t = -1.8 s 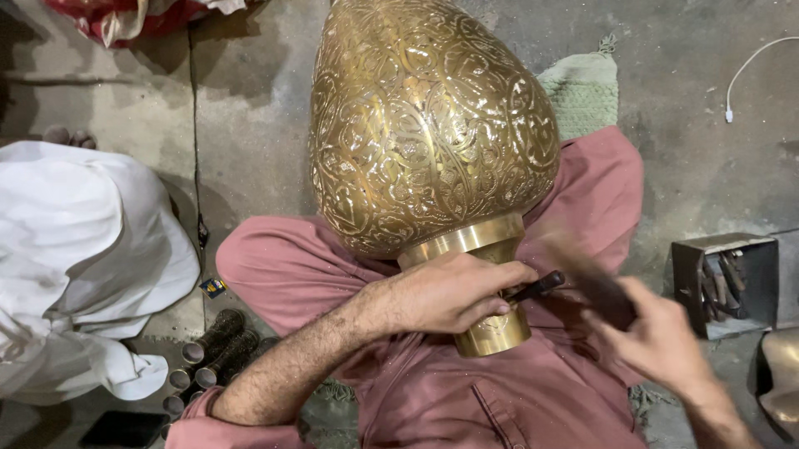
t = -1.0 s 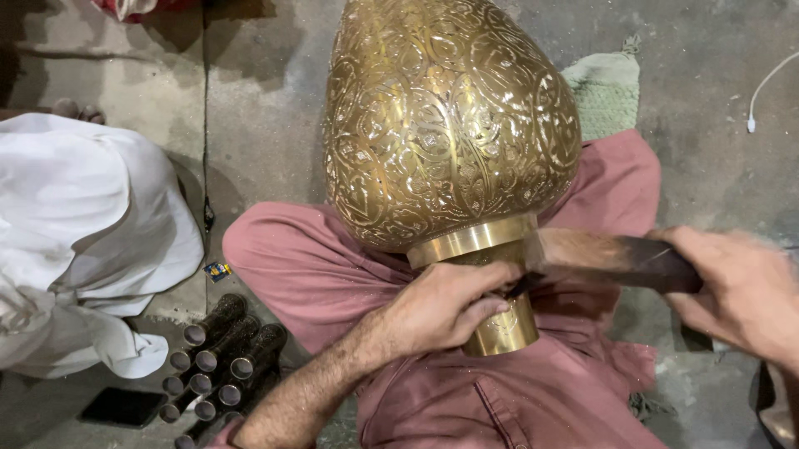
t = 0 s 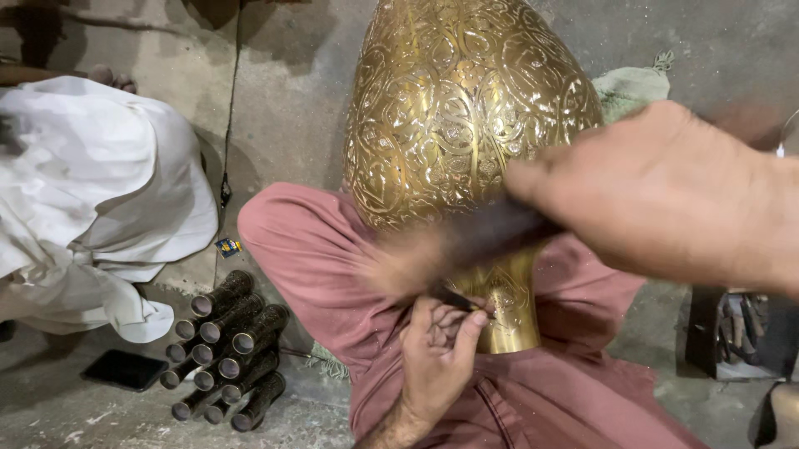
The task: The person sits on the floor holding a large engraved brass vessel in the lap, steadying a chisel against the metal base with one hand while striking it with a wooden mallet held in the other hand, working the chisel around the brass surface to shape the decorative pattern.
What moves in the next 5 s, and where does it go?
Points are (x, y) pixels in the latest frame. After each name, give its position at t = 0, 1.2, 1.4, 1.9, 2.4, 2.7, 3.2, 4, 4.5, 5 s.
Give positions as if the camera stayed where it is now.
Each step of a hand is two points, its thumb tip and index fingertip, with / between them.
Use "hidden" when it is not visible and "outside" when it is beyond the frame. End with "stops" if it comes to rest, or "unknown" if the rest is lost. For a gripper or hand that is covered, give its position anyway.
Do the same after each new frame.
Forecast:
wooden mallet stick: (531, 218) (562, 207) (604, 199) (630, 231) (673, 272) (731, 271) (732, 280) (589, 222) (580, 212) (582, 208)
small dark metal chisel: (457, 301) (466, 291) (485, 281) (537, 280) (553, 285) (565, 302) (531, 271) (491, 288) (482, 287) (481, 294)
left hand: (478, 316)/(465, 300) (486, 313)/(476, 299) (497, 309)/(486, 284) (521, 312)/(531, 271) (527, 313)/(549, 279) (530, 321)/(562, 292) (525, 300)/(542, 271) (504, 305)/(488, 283) (503, 309)/(487, 290) (503, 314)/(487, 294)
right hand: (551, 218)/(557, 183) (604, 206)/(591, 183) (631, 223)/(604, 189) (658, 267)/(657, 230) (648, 289)/(659, 264) (654, 301)/(659, 282) (654, 298)/(664, 268) (588, 230)/(581, 206) (594, 220)/(580, 198) (619, 220)/(598, 205)

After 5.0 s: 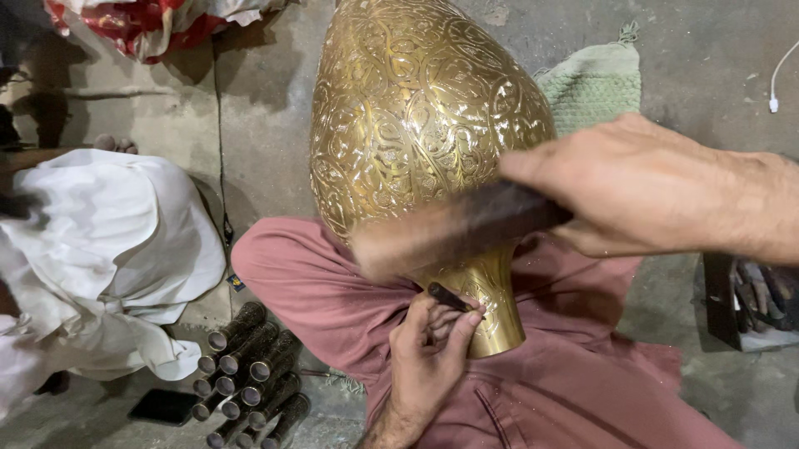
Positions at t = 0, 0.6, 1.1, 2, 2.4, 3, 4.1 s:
wooden mallet stick: (524, 206) (553, 221) (563, 194) (606, 188) (656, 228) (674, 321) (660, 254)
small dark metal chisel: (451, 299) (467, 287) (481, 276) (509, 275) (535, 282) (554, 313) (540, 285)
left hand: (474, 316)/(456, 299) (482, 316)/(453, 286) (496, 309)/(480, 272) (509, 306)/(505, 262) (520, 311)/(537, 271) (516, 326)/(559, 307) (516, 309)/(539, 275)
right hand: (560, 212)/(539, 201) (562, 229)/(549, 210) (601, 221)/(578, 197) (609, 231)/(592, 194) (610, 271)/(611, 252) (621, 325)/(639, 311) (624, 284)/(630, 266)

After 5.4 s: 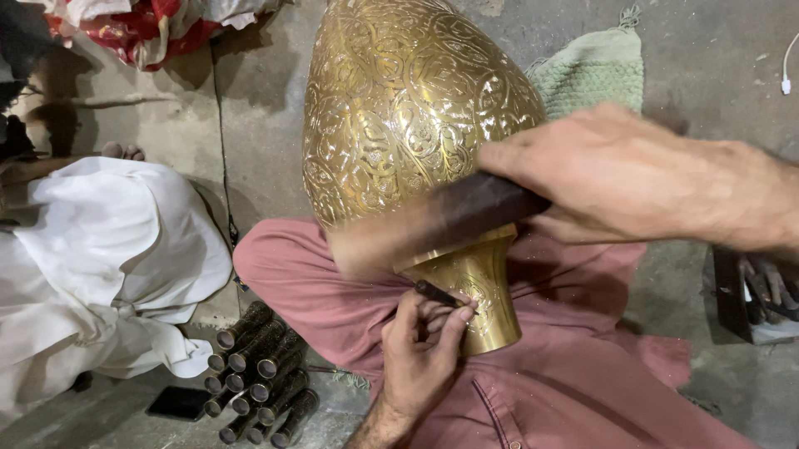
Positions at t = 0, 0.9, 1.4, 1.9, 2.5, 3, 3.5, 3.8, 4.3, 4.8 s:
wooden mallet stick: (506, 200) (541, 206) (591, 222) (655, 245) (607, 239) (616, 216) (486, 192) (490, 203) (461, 227) (478, 228)
small dark metal chisel: (441, 296) (456, 298) (500, 279) (520, 286) (496, 283) (483, 291) (437, 299) (439, 316) (440, 320) (444, 324)
left hand: (463, 312)/(442, 307) (473, 316)/(457, 297) (494, 313)/(497, 275) (503, 318)/(521, 275) (489, 317)/(499, 276) (474, 320)/(480, 273) (458, 320)/(444, 298) (455, 325)/(439, 322) (462, 330)/(444, 328) (462, 330)/(452, 313)
right hand: (541, 198)/(521, 187) (545, 205)/(512, 180) (608, 248)/(583, 209) (625, 292)/(613, 252) (607, 274)/(605, 239) (603, 247)/(584, 194) (526, 199)/(474, 177) (480, 212)/(471, 202) (480, 232)/(459, 210) (488, 231)/(473, 216)

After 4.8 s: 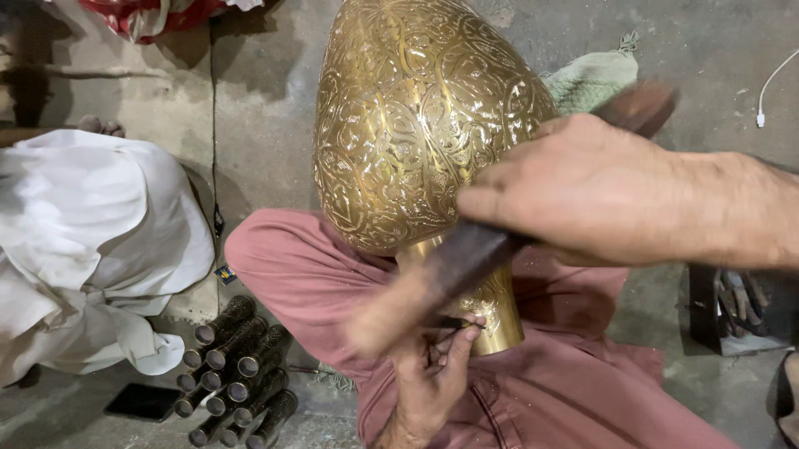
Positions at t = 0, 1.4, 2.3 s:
wooden mallet stick: (506, 227) (523, 220) (585, 232)
small dark metal chisel: (452, 323) (463, 293) (495, 288)
left hand: (470, 330)/(461, 313) (477, 316)/(459, 287) (497, 312)/(492, 283)
right hand: (517, 231)/(501, 215) (558, 222)/(526, 192) (610, 249)/(587, 214)

